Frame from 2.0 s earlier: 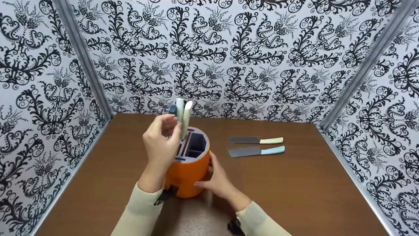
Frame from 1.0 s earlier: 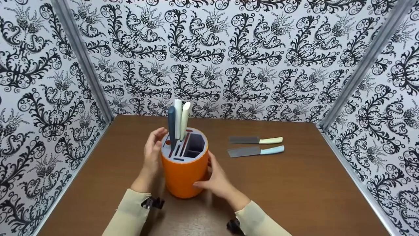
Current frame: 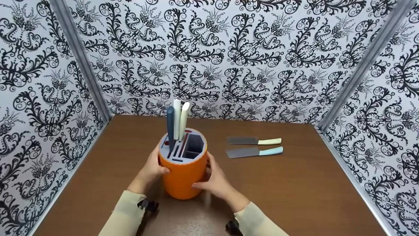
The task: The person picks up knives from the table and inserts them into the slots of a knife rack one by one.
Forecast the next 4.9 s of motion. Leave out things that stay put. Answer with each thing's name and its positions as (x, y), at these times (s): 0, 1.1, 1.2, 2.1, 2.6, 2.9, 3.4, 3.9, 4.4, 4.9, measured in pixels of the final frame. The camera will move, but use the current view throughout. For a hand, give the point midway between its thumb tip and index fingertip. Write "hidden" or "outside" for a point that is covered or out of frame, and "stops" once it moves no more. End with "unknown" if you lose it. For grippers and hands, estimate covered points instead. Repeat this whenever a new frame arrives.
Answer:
light blue-handled knife: (255, 152) (255, 152) (255, 152) (256, 152) (255, 153) (254, 155) (253, 156) (251, 156) (276, 154) (288, 160)
right hand: (199, 168) (237, 152) (243, 151) (264, 156) (270, 156) (275, 157) (273, 165) (272, 165) (293, 141) (295, 138)

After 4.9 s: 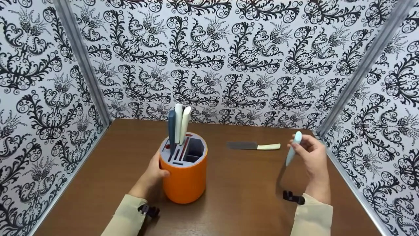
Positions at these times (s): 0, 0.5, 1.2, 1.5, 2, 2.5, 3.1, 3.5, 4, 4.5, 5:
light blue-handled knife: (287, 164) (273, 166) (259, 171) (256, 172) (252, 175) (245, 180) (237, 189) (225, 198) (216, 200) (214, 195) (213, 194)
left hand: (171, 155) (171, 155) (169, 151) (168, 146) (160, 146) (165, 152) (191, 169) (208, 182) (216, 189) (218, 192) (218, 191)
right hand: (293, 143) (278, 143) (264, 147) (261, 147) (258, 149) (252, 153) (241, 163) (227, 174) (218, 179) (215, 179) (214, 177)

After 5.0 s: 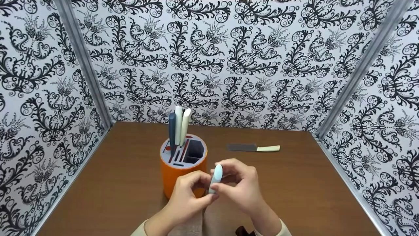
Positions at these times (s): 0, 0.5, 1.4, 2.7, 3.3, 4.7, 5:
light blue-handled knife: (212, 193) (210, 194) (206, 188) (178, 179) (177, 180) (167, 152) (169, 150)
left hand: (218, 191) (218, 192) (214, 187) (180, 177) (174, 182) (166, 158) (169, 154)
right hand: (214, 177) (211, 179) (222, 167) (201, 164) stops

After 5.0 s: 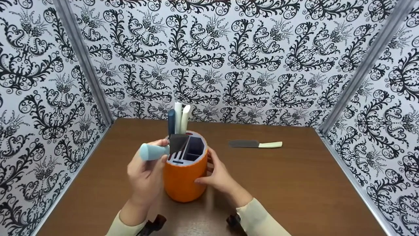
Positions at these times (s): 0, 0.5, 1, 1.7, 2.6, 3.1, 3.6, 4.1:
light blue-handled knife: (168, 147) (171, 142) (167, 134) (180, 132) (184, 146) stops
left hand: (168, 152) (170, 143) (166, 129) (184, 125) (180, 130) (169, 131) (164, 130) (169, 137)

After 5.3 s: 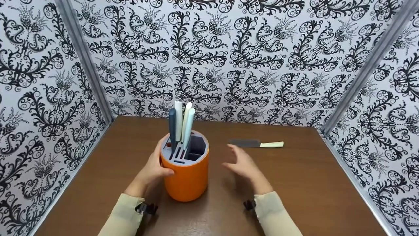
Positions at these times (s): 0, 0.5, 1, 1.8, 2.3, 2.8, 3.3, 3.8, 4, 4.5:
right hand: (226, 156) (258, 152) (263, 152) (259, 152) (267, 148) (269, 147) (271, 146) (276, 148) (278, 149) (279, 152)

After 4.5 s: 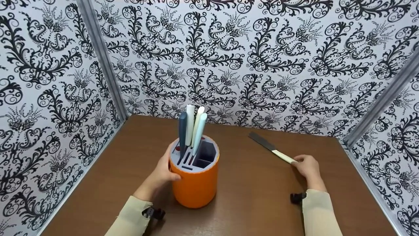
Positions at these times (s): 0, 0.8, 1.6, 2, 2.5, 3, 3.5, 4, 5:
cream-handled knife: (272, 149) (275, 148) (304, 169) (283, 170) (256, 182) (249, 192) (236, 201) (223, 206) (221, 209)
left hand: (183, 157) (182, 157) (184, 157) (184, 157) (184, 157) (175, 147) (189, 173) (224, 200) (229, 209)
right hand: (295, 162) (298, 161) (313, 143) (291, 144) (262, 155) (252, 166) (241, 176) (227, 192) (223, 194)

